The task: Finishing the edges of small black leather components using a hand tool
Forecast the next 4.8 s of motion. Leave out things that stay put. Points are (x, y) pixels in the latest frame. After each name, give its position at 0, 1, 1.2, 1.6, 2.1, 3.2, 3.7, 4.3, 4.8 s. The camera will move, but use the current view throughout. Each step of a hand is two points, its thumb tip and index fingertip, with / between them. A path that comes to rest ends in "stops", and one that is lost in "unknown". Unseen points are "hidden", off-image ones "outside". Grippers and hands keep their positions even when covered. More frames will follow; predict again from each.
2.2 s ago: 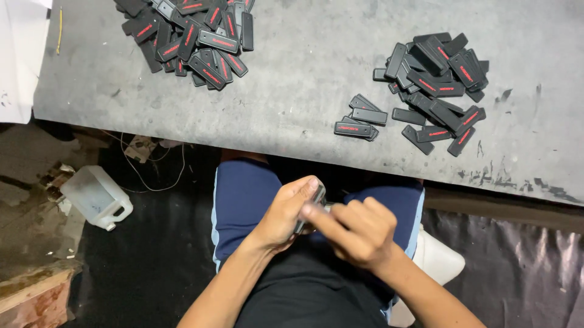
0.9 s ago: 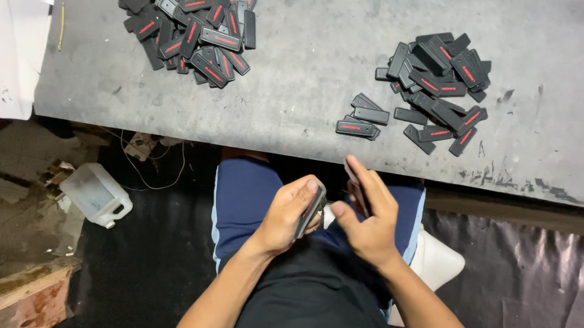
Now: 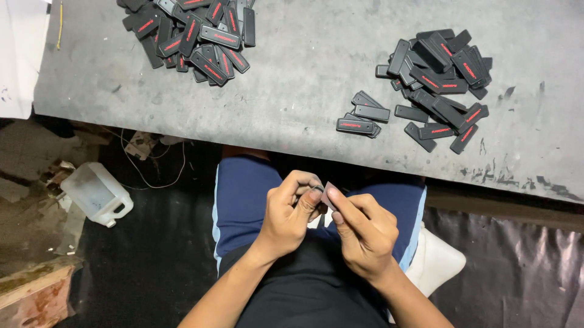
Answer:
thin brownish sanding strip: (329, 196) (332, 160) (346, 161) (340, 179) (313, 187) (350, 172) (339, 185) (351, 183) (355, 190)
black leather tab with red logo: (315, 193) (317, 197) (318, 197) (307, 192) (306, 182) (312, 189) (313, 191) (313, 192) (320, 193)
left hand: (319, 193)/(317, 192) (316, 190)/(320, 196) (316, 187)/(321, 194) (303, 179)/(313, 182) (307, 183)/(316, 186) (309, 185)/(316, 192) (311, 189)/(318, 197) (313, 191)/(318, 196) (318, 194)/(319, 194)
right hand: (339, 209)/(335, 192) (325, 175)/(317, 148) (339, 174)/(334, 147) (326, 191)/(335, 154) (322, 199)/(316, 176) (351, 184)/(349, 153) (323, 194)/(329, 155) (333, 192)/(343, 155) (333, 198)/(353, 157)

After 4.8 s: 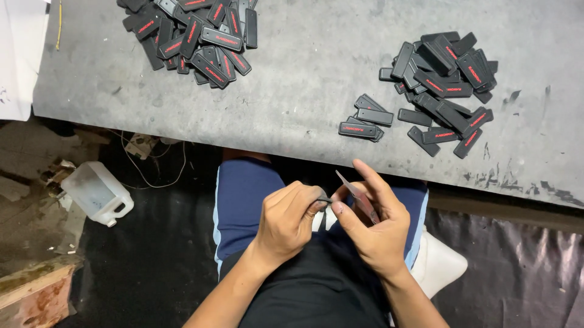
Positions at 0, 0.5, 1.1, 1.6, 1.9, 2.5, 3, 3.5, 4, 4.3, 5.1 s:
thin brownish sanding strip: (358, 196) (353, 193) (347, 192) (346, 189) (347, 185) (360, 173) (334, 195) (333, 177) (352, 183) (339, 190) (353, 173)
black leather tab with red logo: (322, 200) (327, 202) (326, 201) (327, 198) (327, 197) (318, 194) (313, 198) (310, 204) (313, 204) (322, 200) (248, 117)
left hand: (320, 201)/(321, 200) (322, 195)/(331, 196) (319, 193)/(330, 193) (327, 195)/(331, 198) (327, 194)/(330, 198) (317, 189)/(324, 201) (311, 184)/(322, 196) (310, 184)/(321, 201) (312, 186)/(323, 202) (315, 190)/(326, 206) (252, 117)/(247, 111)
right hand: (335, 204)/(356, 163) (336, 200)/(347, 157) (337, 198)/(346, 161) (336, 199)/(337, 159) (339, 199)/(337, 161) (353, 195)/(347, 159) (341, 208)/(333, 180) (346, 191)/(332, 167) (342, 188)/(341, 155) (318, 203)/(324, 158) (341, 179)/(342, 154)

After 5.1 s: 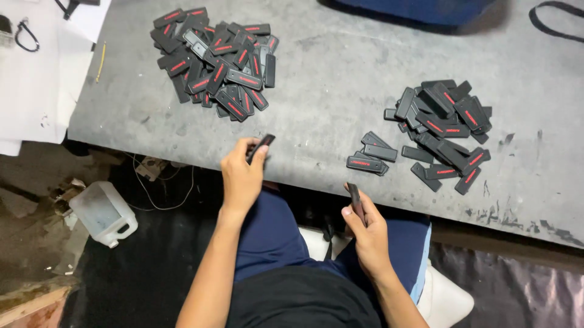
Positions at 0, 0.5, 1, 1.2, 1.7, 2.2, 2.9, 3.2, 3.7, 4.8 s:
thin brownish sanding strip: (357, 203) (377, 174) (376, 160) (381, 161) (388, 163) (355, 208) (346, 232) (347, 221) (338, 213) (345, 208)
black leather tab with red logo: (260, 149) (227, 68) (231, 80) stops
black leather tab with red logo: (364, 164) (364, 164) (362, 152) (367, 150) (362, 154) (339, 191) (314, 207) (323, 217) (327, 230) (323, 229)
left hand: (264, 148)/(259, 143) (238, 87)/(227, 64) (293, 141)/(299, 137) (333, 168)/(340, 170) (330, 170)/(339, 172) (334, 163)/(338, 167) (302, 178)/(315, 203) (319, 185)/(328, 208) (328, 195)/(335, 217) (329, 190)/(329, 215)
right hand: (345, 209)/(346, 185) (366, 177)/(374, 173) (368, 165)/(378, 164) (366, 162)/(376, 160) (371, 159)/(377, 155) (334, 204)/(343, 201) (332, 230)/(336, 219) (353, 231)/(346, 212) (340, 224)/(339, 207) (350, 222)/(337, 204)

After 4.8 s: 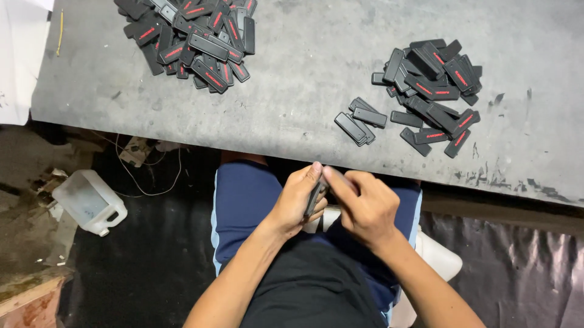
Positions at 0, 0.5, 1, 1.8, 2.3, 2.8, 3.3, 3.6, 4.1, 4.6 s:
thin brownish sanding strip: (336, 177) (322, 203) (333, 194) (337, 191) (343, 177) (323, 207) (342, 184) (335, 191) (342, 181) (336, 193)
black leather tab with red logo: (313, 198) (316, 186) (317, 197) (319, 197) (319, 199) (320, 189) (319, 199) stops
right hand: (342, 190)/(327, 173) (330, 216)/(312, 202) (342, 207)/(322, 188) (344, 205)/(326, 191) (353, 190)/(332, 173) (329, 215)/(312, 206) (350, 200)/(330, 182) (343, 208)/(323, 190) (348, 194)/(331, 179) (345, 203)/(324, 190)

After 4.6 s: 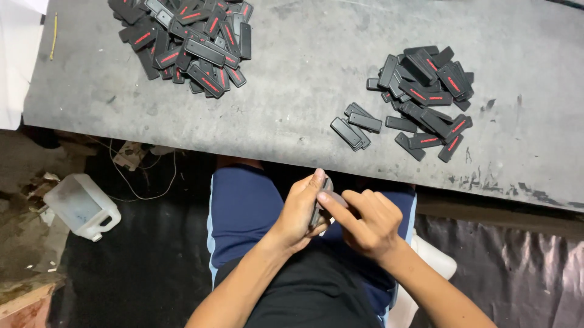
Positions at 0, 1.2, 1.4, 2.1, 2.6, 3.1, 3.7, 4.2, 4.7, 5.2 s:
thin brownish sanding strip: (334, 200) (334, 184) (319, 223) (339, 189) (332, 195) (329, 196) (327, 195) (328, 203) (327, 200) (322, 192)
black leather tab with red logo: (318, 206) (314, 210) (316, 199) (313, 191) (323, 196) (320, 198) (319, 197) (317, 194) (316, 192) (314, 201)
left hand: (323, 168)/(326, 195) (317, 172)/(338, 194) (313, 171)/(318, 202) (312, 184)/(320, 186) (331, 200)/(333, 198) (328, 200)/(334, 200) (326, 200)/(331, 200) (320, 196)/(324, 198) (325, 195)/(327, 200) (318, 196)/(323, 205)
right hand: (344, 209)/(323, 197) (351, 202)/(324, 181) (322, 228)/(307, 221) (346, 205)/(340, 182) (341, 206)/(334, 189) (341, 207)/(331, 188) (339, 207)/(331, 187) (342, 210)/(329, 195) (341, 209)/(330, 193) (334, 202)/(325, 186)

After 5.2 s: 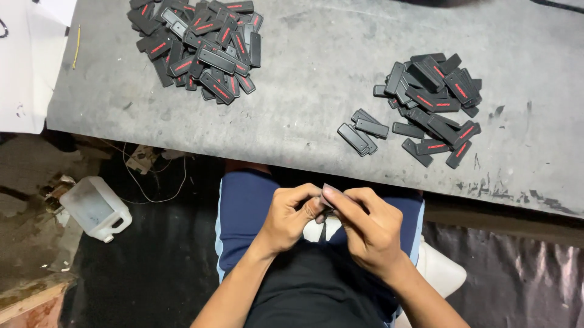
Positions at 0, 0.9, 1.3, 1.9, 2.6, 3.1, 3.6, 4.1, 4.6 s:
thin brownish sanding strip: (328, 196) (332, 203) (327, 186) (347, 185) (355, 186) (352, 199) (373, 201) (365, 209) (337, 200)
black leather tab with red logo: (320, 205) (319, 209) (324, 214) (317, 217) (313, 203) (303, 190) (325, 191) (331, 201) (326, 197)
left hand: (324, 200)/(329, 210) (320, 198)/(328, 212) (324, 200)/(331, 219) (321, 195)/(330, 210) (313, 184)/(324, 195) (297, 170)/(309, 182) (322, 192)/(314, 182) (331, 200)/(333, 200) (335, 205)/(337, 202)
right hand: (340, 206)/(330, 190) (342, 209)/(324, 201) (341, 191)/(326, 180) (323, 207)/(333, 158) (332, 192)/(347, 152) (315, 216)/(359, 165) (346, 196)/(394, 165) (342, 210)/(374, 180) (345, 210)/(340, 193)

